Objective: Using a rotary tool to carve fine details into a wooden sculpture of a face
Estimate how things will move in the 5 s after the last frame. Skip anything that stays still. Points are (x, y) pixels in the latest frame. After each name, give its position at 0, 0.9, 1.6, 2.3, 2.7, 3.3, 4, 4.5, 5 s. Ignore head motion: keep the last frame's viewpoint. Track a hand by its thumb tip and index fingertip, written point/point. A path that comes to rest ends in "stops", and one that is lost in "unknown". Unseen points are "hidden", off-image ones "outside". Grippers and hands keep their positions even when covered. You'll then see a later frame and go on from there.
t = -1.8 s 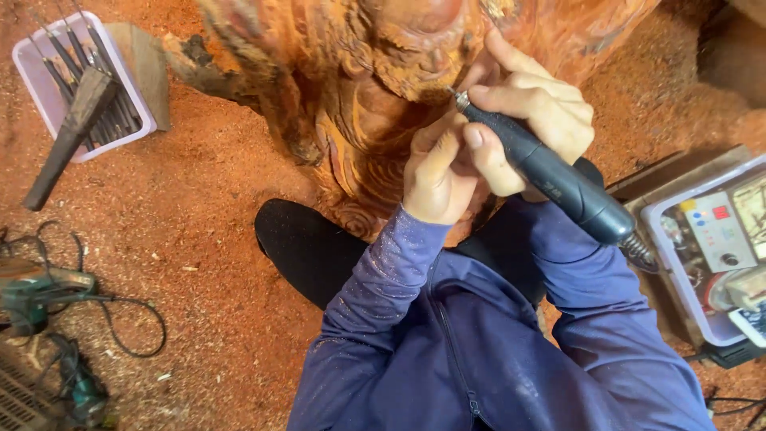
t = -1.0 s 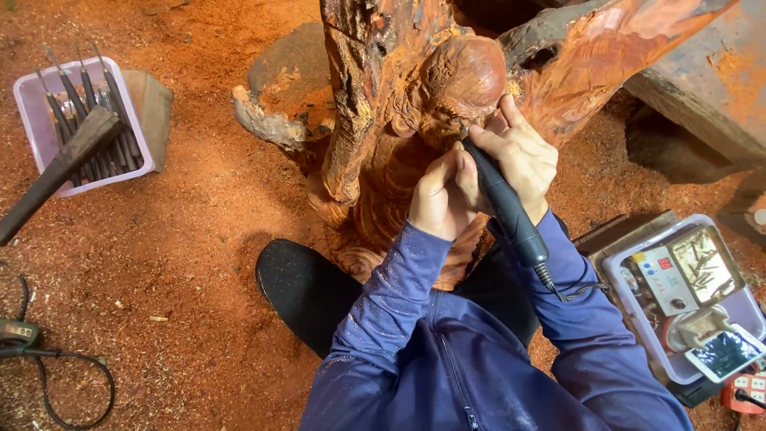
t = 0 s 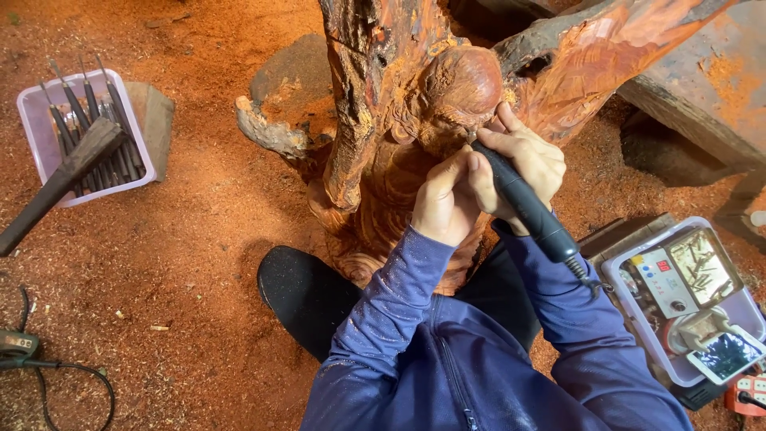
black corded rotary carving tool: (524, 201) (551, 182) (562, 180) (563, 171) (537, 198) (539, 199) (545, 198) (556, 188) (551, 211)
left hand: (467, 148)/(475, 160) (476, 146)/(489, 147) (482, 143)/(495, 144) (480, 141)/(493, 144) (469, 157)/(480, 158) (471, 156)/(483, 157) (471, 157)/(486, 158) (478, 150)/(492, 152) (494, 159)/(508, 159)
right hand: (471, 152)/(478, 133) (493, 142)/(493, 125) (501, 138)/(500, 124) (501, 137)/(502, 118) (486, 151)/(487, 136) (490, 150)/(490, 133) (492, 148)/(491, 133) (499, 142)/(497, 130) (511, 162)/(514, 141)

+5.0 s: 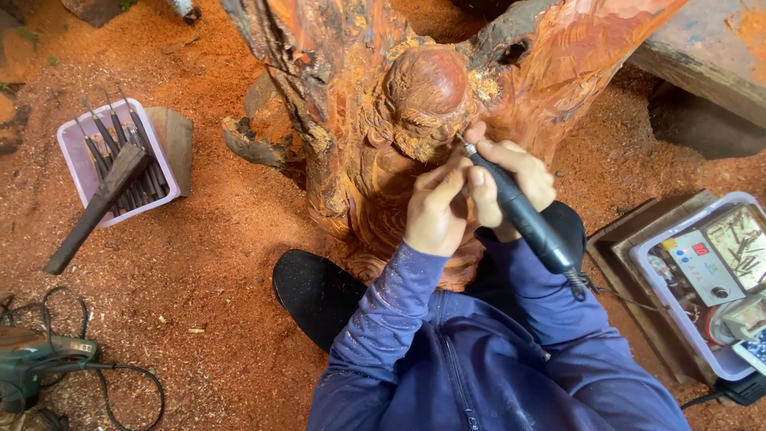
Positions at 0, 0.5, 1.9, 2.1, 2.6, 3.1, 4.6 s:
black corded rotary carving tool: (519, 208) (504, 203) (538, 172) (532, 168) (533, 165) (542, 156) (559, 127)
left hand: (462, 162)/(475, 160) (450, 159)/(463, 158) (462, 148)/(476, 140) (457, 146)/(474, 139) (457, 147)/(475, 144) (460, 147)/(477, 133) (473, 132)/(479, 117)
right hand: (472, 164)/(474, 143) (457, 158)/(462, 138) (474, 135)/(472, 122) (465, 132)/(466, 123) (463, 130)/(464, 123) (466, 129)/(466, 119) (479, 104)/(475, 100)

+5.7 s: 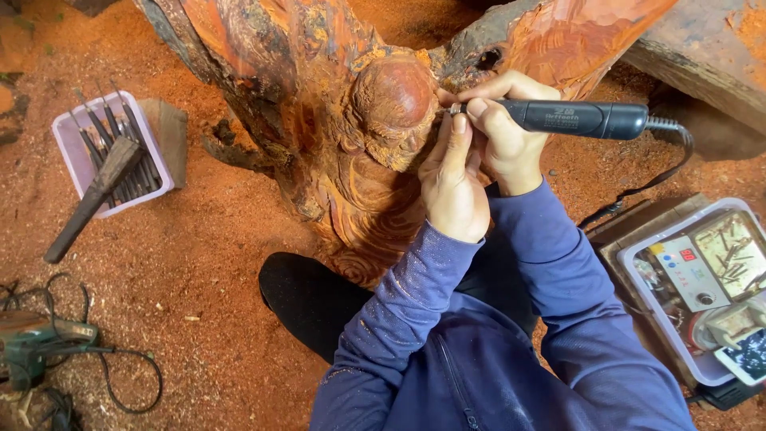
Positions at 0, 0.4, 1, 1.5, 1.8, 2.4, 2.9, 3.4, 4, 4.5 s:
black corded rotary carving tool: (552, 117) (558, 89) (564, 68) (601, 66) (596, 73) (587, 87) (580, 97) (577, 117) (581, 116) (572, 60)
left hand: (460, 126)/(472, 109) (471, 121)/(483, 112) (468, 109)/(477, 96) (509, 97)/(514, 81) (496, 91)/(493, 68) (511, 92)/(524, 77) (502, 119)/(514, 99) (502, 127)/(511, 110) (499, 128)/(507, 109) (499, 106)/(501, 91)
right hand: (482, 105)/(470, 101) (489, 91)/(471, 91) (488, 78)/(471, 81) (520, 68)/(524, 72) (539, 76)/(544, 83) (547, 128)/(542, 129) (544, 107)/(529, 103) (529, 107)/(506, 96) (528, 104)/(506, 92) (514, 69)/(496, 72)

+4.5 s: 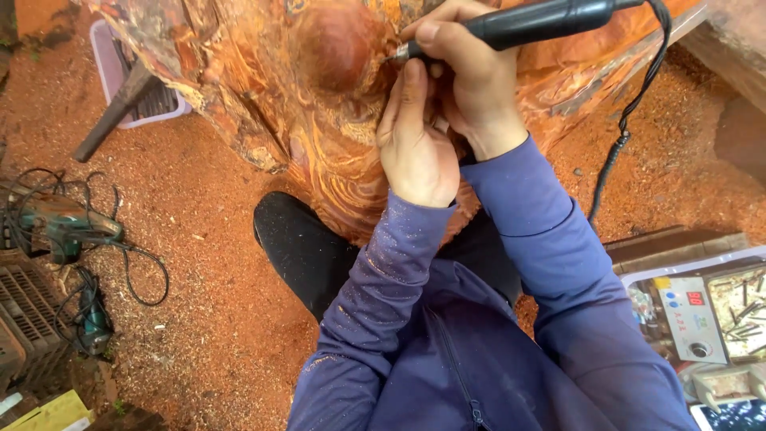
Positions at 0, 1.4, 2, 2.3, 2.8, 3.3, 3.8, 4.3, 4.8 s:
black corded rotary carving tool: (509, 26) (515, 37) (513, 54) (512, 59) (524, 64) (517, 72) (518, 46) (535, 97) (548, 119)
left hand: (411, 79)/(423, 59) (418, 54)/(441, 71) (421, 65)/(442, 73) (423, 71)/(443, 76) (444, 38)/(471, 34) (431, 53)/(454, 48) (420, 72)/(435, 60) (442, 92)/(454, 72) (469, 97)/(472, 71)
right hand: (435, 33)/(415, 36) (433, 21)/(417, 9) (434, 32)/(423, 24) (436, 33)/(422, 25) (435, 62)/(420, 48) (432, 65)/(419, 48) (442, 33)/(422, 31) (463, 58)/(452, 44) (525, 127)/(489, 70)

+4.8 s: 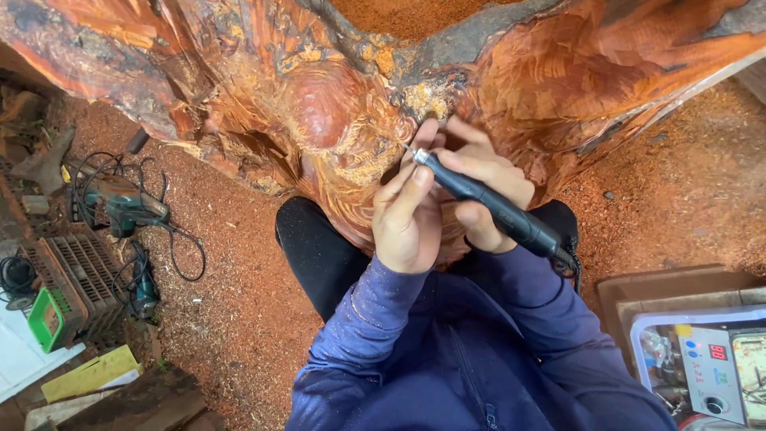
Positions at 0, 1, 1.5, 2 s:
black corded rotary carving tool: (490, 202) (478, 204) (458, 165) (462, 160)
left hand: (424, 169)/(426, 148) (416, 166)/(429, 150) (393, 146)/(406, 132) (392, 150)/(409, 140)
right hand: (459, 212)/(437, 151) (439, 204)/(427, 154) (432, 166)/(410, 131) (434, 161)/(414, 135)

